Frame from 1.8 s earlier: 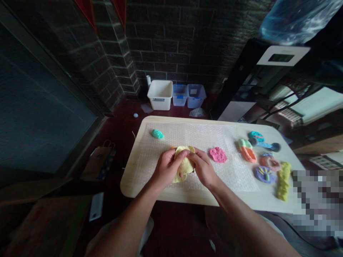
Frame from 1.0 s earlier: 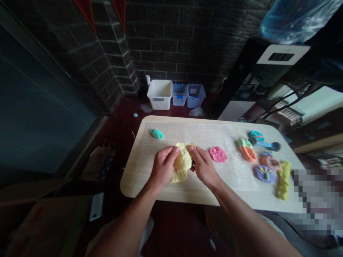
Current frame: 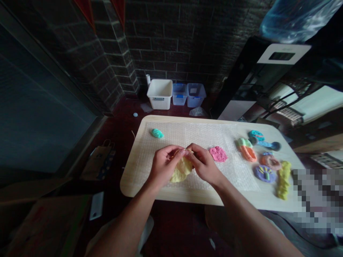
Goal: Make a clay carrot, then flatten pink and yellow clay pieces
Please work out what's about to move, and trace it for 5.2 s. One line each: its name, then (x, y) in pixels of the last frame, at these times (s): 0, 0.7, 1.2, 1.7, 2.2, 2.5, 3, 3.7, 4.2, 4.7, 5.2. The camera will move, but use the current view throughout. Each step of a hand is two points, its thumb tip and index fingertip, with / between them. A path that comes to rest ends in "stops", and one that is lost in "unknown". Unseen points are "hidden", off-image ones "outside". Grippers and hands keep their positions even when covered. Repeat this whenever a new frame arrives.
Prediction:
left hand: (185, 151)/(185, 152) (183, 151)/(183, 155) (182, 151)/(182, 153) (181, 149)/(181, 155) (182, 150)/(182, 154) (183, 151)/(183, 156) (182, 150)/(182, 154) (179, 150)/(176, 162) (177, 146)/(179, 159) (178, 147)/(178, 160) (182, 148)/(183, 158)
right hand: (184, 152)/(186, 160) (183, 154)/(186, 155) (181, 158)/(180, 150) (180, 158)/(183, 159) (186, 148)/(185, 155) (185, 148)/(184, 153) (184, 149)/(183, 149) (180, 153)/(179, 161) (181, 153)/(184, 171) (179, 157)/(182, 167) (184, 150)/(185, 161)

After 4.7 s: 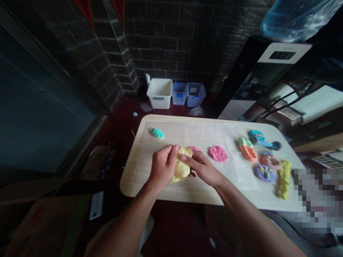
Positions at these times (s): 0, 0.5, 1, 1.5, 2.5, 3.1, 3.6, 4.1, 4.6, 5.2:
pale yellow clay piece: (182, 163) (183, 157) (182, 156) (182, 156) (182, 152) (184, 156) (182, 152) (179, 149) (179, 149) (177, 147)
left hand: (179, 146)/(178, 159) (182, 148)/(183, 158) (179, 148)/(177, 158) (179, 148)/(176, 159) (181, 148)/(180, 156) (184, 151)/(185, 154) (182, 150)/(183, 153) (184, 150)/(180, 155) (182, 150)/(181, 155) (179, 148)/(177, 153)
right hand: (180, 157)/(182, 166) (184, 149)/(186, 161) (186, 148)/(185, 161) (187, 150)/(186, 162) (185, 154)/(187, 165) (186, 150)/(186, 162) (187, 152)/(190, 163) (189, 152)/(189, 157) (186, 152)/(187, 159) (189, 151)/(187, 157)

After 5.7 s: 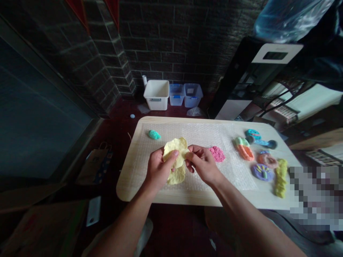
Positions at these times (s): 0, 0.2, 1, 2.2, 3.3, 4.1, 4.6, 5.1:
pale yellow clay piece: (176, 151) (174, 149) (179, 152) (184, 147) (187, 148) (189, 146) (186, 154) (184, 150)
left hand: (179, 152)/(177, 155) (178, 151)/(175, 156) (174, 149)/(176, 156) (180, 152)/(179, 160) (183, 156)/(177, 163) (186, 156)/(182, 162) (177, 151)/(177, 156) (182, 155)/(179, 155)
right hand: (183, 153)/(187, 160) (183, 152)/(185, 159) (178, 156)/(180, 156) (181, 154)/(181, 158) (180, 157)/(179, 157) (183, 153)/(182, 154) (180, 157)/(179, 157) (181, 156)/(179, 156)

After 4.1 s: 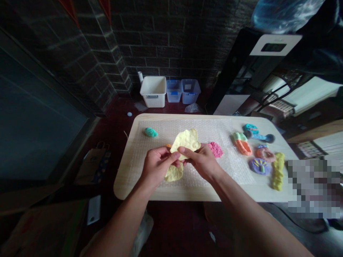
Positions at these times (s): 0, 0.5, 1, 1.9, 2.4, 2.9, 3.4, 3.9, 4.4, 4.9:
pale yellow clay piece: (185, 142) (182, 150) (181, 146) (185, 145) (186, 148) (184, 145) (185, 147) (181, 145) (177, 148) (179, 145)
left hand: (183, 152)/(179, 159) (174, 148)/(174, 153) (179, 152)/(176, 152) (182, 152)/(180, 156) (181, 151)/(180, 155) (178, 148)/(178, 154) (179, 151)/(179, 158) (173, 147)/(174, 154) (176, 149)/(177, 149) (186, 159)/(182, 159)
right hand: (179, 150)/(179, 151) (176, 154)/(176, 154) (178, 153)/(176, 152) (179, 154)/(181, 157) (178, 157)/(181, 158) (177, 161)/(180, 161) (178, 158)/(180, 158) (178, 157)/(179, 161) (179, 157)/(179, 160) (180, 154)/(181, 158)

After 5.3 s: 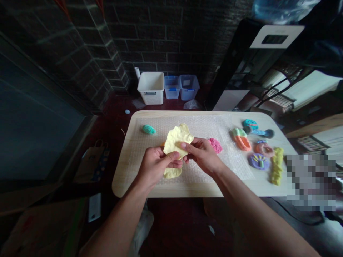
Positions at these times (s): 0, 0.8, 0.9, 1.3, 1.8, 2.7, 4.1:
pale yellow clay piece: (178, 141) (173, 147) (172, 146) (172, 147) (171, 147) (170, 150) (178, 153)
left hand: (183, 154)/(181, 154) (174, 146)/(174, 148) (174, 146)/(173, 150) (171, 143)/(170, 155) (172, 145)/(171, 154) (160, 139)/(159, 152) (172, 145)/(171, 149)
right hand: (180, 145)/(179, 150) (175, 156)/(176, 158) (174, 159)/(174, 159) (174, 162)/(173, 163) (175, 157)/(172, 158) (174, 159)/(176, 161) (178, 153)/(177, 145)

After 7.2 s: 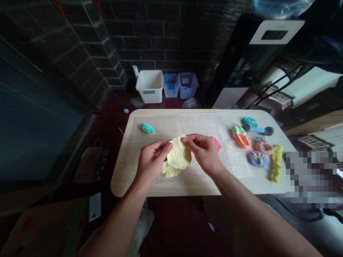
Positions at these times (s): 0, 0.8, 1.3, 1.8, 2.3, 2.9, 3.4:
left hand: (174, 144)/(174, 141) (176, 146)/(175, 151) (176, 147)/(177, 146) (174, 146)/(175, 150) stops
right hand: (181, 139)/(181, 142) (181, 141)/(180, 148) (176, 148)/(178, 151) (176, 147)/(177, 150) stops

